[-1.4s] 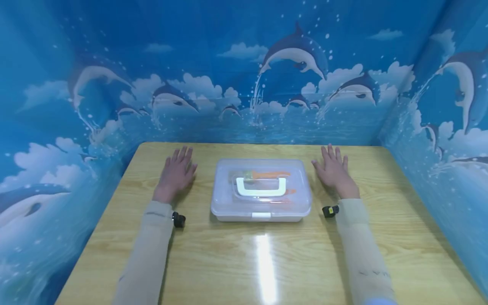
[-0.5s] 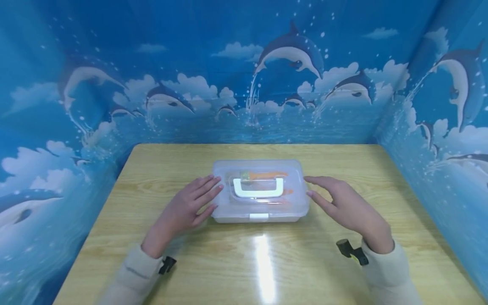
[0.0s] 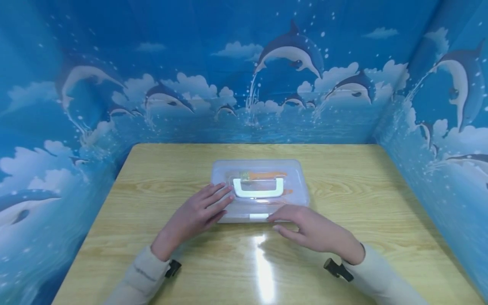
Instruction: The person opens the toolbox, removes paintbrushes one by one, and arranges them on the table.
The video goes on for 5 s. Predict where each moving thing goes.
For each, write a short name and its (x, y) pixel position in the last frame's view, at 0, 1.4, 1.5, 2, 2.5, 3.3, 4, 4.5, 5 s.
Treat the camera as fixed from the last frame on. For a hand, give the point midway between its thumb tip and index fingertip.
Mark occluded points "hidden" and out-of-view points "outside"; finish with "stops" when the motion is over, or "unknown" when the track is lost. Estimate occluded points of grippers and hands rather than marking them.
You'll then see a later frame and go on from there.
right hand: (270, 226) (264, 229) (263, 226) (261, 222) (259, 220) (259, 219) (260, 221) stops

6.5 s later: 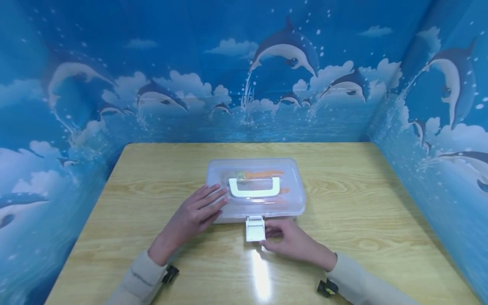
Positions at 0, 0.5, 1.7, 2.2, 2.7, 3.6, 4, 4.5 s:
right hand: (258, 239) (261, 235) (275, 220) (283, 209) (286, 206) stops

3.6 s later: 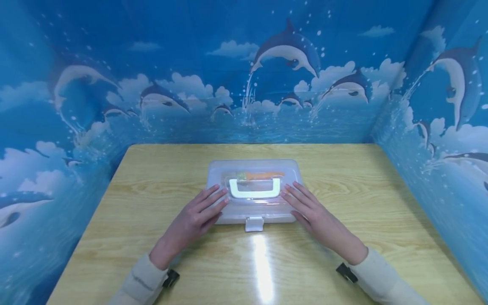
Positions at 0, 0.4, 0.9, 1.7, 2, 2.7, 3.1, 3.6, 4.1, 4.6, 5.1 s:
right hand: (287, 205) (286, 204) (288, 204) (287, 206) (285, 205) (286, 205) (286, 204) (287, 195) (289, 186) (290, 177) (291, 169)

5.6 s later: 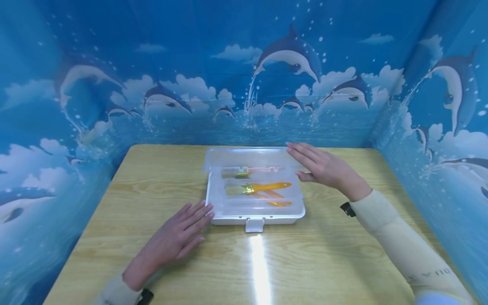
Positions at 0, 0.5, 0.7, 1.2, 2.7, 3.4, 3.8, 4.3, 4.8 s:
translucent plastic toolbox: (255, 186) (255, 184) (255, 184) (255, 183) (255, 180) (255, 178) stops
right hand: (292, 163) (291, 159) (291, 158) (291, 154) (292, 138) (292, 133) (294, 132) (296, 126) (295, 123)

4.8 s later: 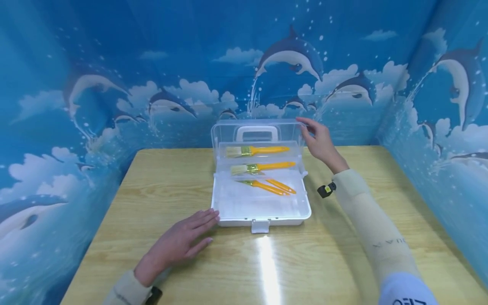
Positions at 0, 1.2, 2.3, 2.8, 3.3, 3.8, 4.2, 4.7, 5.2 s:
right hand: (298, 122) (293, 128) (291, 135) (290, 140) (291, 142) (301, 152) (301, 169) (282, 187) (264, 182)

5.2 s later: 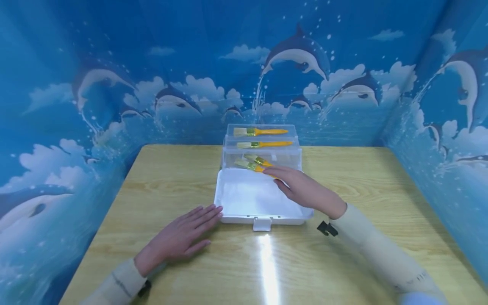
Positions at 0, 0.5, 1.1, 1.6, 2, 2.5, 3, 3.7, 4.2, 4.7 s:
orange-handled paintbrush: (259, 169) (259, 169) (259, 169) (258, 171) (258, 171) (257, 169) (256, 169) (257, 167) (264, 162) (270, 162)
right hand: (268, 180) (264, 173) (263, 174) (263, 175) (263, 175) (260, 171) (260, 171) (261, 170) (267, 168) (274, 167)

